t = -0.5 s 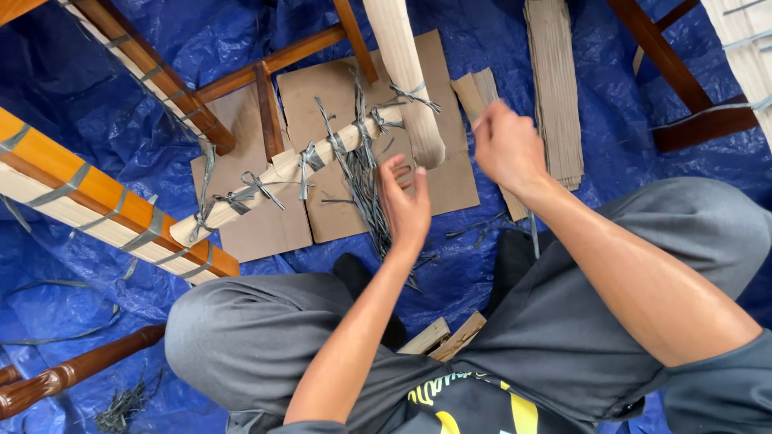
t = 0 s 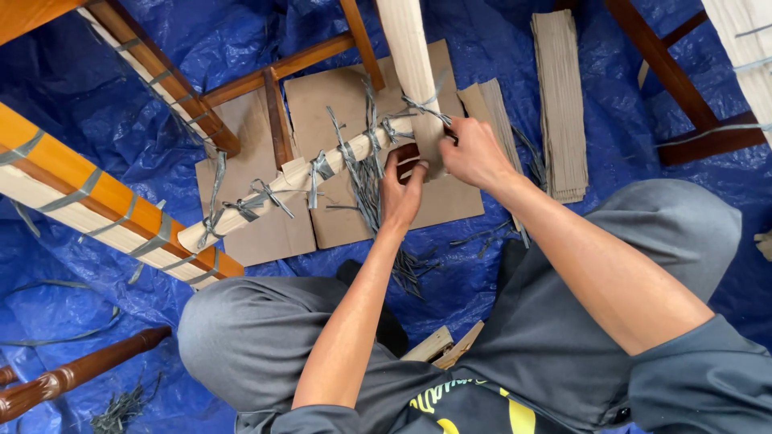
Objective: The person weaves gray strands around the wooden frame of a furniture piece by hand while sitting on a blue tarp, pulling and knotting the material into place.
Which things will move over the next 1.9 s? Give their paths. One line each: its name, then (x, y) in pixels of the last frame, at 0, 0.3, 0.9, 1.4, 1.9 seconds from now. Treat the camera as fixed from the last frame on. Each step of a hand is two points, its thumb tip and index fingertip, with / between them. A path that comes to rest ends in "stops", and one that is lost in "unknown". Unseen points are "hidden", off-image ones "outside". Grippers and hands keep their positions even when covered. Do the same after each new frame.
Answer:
gray plastic tying strand: (464, 147) (439, 133) (428, 139) (420, 162) (422, 177)
left hand: (424, 160)/(413, 146) (405, 141)/(395, 111) (401, 146)/(400, 148) (397, 169)/(398, 184) (420, 181)/(412, 191)
right hand: (445, 138)/(439, 132) (436, 142)/(434, 116) (437, 150)/(454, 132) (455, 151)/(440, 150) (439, 162)/(433, 152)

